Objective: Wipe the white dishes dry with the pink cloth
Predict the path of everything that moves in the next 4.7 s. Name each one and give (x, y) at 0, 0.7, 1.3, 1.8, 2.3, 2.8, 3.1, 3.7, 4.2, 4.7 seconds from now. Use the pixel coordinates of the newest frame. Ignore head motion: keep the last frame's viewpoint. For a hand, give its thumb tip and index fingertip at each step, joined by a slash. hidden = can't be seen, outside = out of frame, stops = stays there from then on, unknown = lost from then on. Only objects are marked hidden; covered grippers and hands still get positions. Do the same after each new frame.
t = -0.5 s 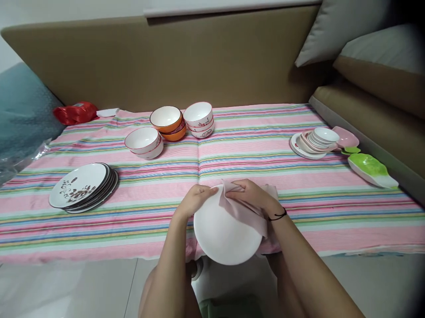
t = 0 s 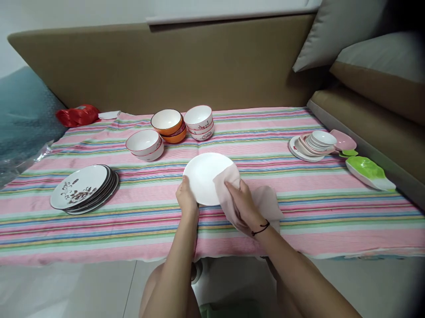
plain white plate: (211, 178) (226, 202) (217, 174) (228, 188) (226, 216) (230, 232) (232, 222) (248, 208) (251, 204) (251, 206)
pink cloth: (242, 200) (244, 197) (244, 199) (254, 197) (256, 212) (259, 222) (258, 217) (273, 208) (275, 206) (277, 207)
left hand: (187, 175)/(194, 179) (216, 183)/(217, 190) (197, 180)/(208, 175) (210, 184)/(213, 185) (205, 211)/(207, 209) (212, 234)/(212, 231) (198, 222)/(210, 232) (191, 221)/(209, 234) (193, 218)/(211, 230) (193, 218)/(212, 229)
right hand: (228, 180)/(228, 181) (237, 178)/(247, 186) (228, 182)/(229, 185) (253, 177)/(250, 182) (250, 204)/(247, 204) (254, 216)/(251, 215) (257, 208)/(255, 209) (273, 199)/(271, 200) (276, 196)/(275, 200) (277, 197)/(277, 201)

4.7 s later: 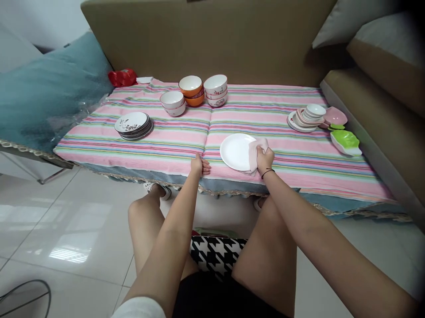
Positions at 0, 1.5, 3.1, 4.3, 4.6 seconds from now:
left hand: (197, 151)/(208, 161) (170, 186)/(171, 181) (166, 185)/(161, 184) unknown

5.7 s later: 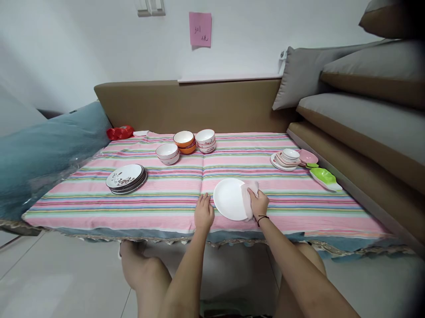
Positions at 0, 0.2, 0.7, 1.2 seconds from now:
pink cloth: (249, 199) (249, 199) (257, 190) (301, 182)
right hand: (249, 189)/(254, 199) (249, 189)/(255, 199) (261, 172)/(265, 182) (345, 174)/(313, 164)

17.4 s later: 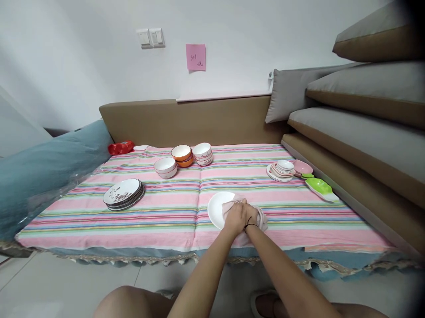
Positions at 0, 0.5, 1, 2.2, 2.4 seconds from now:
left hand: (246, 210)/(245, 203) (234, 206)/(231, 197) (236, 206)/(231, 195) unknown

